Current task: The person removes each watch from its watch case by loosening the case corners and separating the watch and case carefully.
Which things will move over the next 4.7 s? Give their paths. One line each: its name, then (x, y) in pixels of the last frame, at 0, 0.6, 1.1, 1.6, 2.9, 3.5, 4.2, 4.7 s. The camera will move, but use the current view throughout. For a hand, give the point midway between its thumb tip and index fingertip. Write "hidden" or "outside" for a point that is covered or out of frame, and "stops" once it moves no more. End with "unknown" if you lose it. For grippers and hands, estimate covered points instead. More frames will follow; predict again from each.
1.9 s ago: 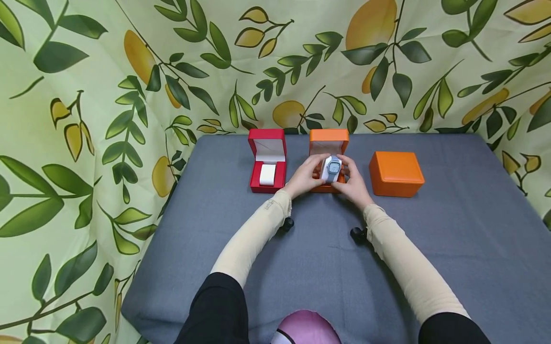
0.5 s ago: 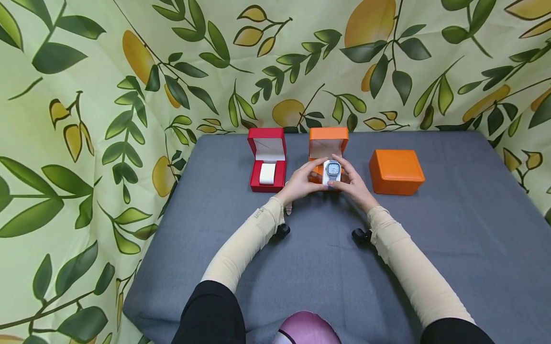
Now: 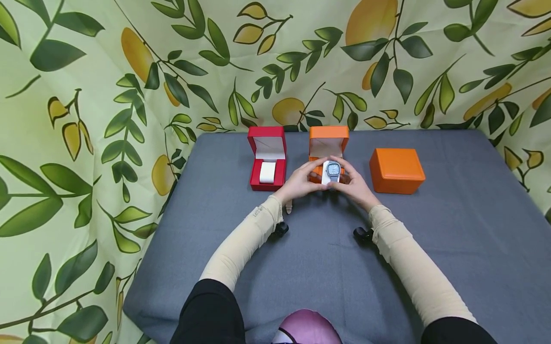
blue wristwatch: (333, 171) (335, 173) (333, 174) (335, 176) (337, 175) (338, 172) (341, 173) (348, 177)
right hand: (332, 170) (333, 172) (333, 173) (334, 174) (338, 173) (342, 167) (345, 166) (351, 169)

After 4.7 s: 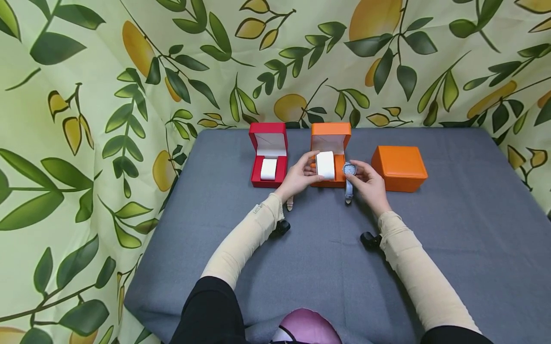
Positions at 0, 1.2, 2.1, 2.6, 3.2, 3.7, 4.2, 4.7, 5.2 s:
blue wristwatch: (350, 175) (354, 184) (353, 184) (356, 196) stops
right hand: (353, 167) (358, 178) (358, 176) (349, 166) (339, 163) (339, 162) (340, 162) (339, 162) (336, 169)

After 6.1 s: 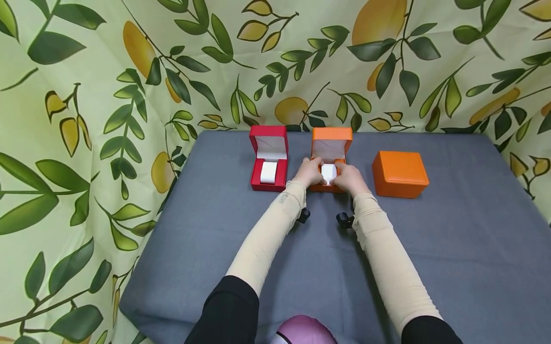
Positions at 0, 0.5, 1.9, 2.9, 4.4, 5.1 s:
left hand: (329, 174) (329, 174) (383, 164) (394, 176) (395, 190) (396, 175)
right hand: (337, 172) (337, 174) (419, 160) (422, 181) (434, 171) (442, 165)

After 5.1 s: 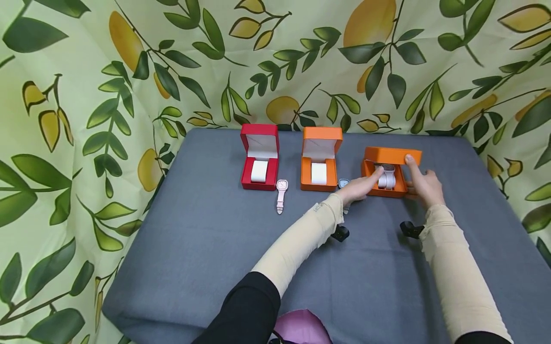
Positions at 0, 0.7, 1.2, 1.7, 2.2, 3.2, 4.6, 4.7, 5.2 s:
orange watch case: (390, 173) (390, 173) (391, 173) (388, 171) (388, 170) (390, 169) (389, 161) stops
right hand: (427, 166) (423, 165) (425, 164) (416, 167) (413, 172) (417, 176) (415, 156) (413, 160) (409, 167)

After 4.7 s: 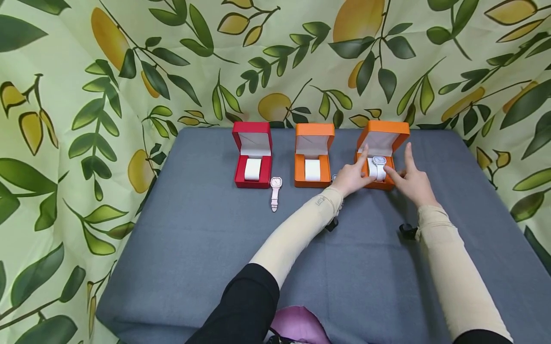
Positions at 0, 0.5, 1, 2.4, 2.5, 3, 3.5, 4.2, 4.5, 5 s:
right hand: (404, 155) (401, 161) (398, 164) (392, 174) (391, 174) (392, 174) (390, 172) (392, 166) (388, 169) (388, 171)

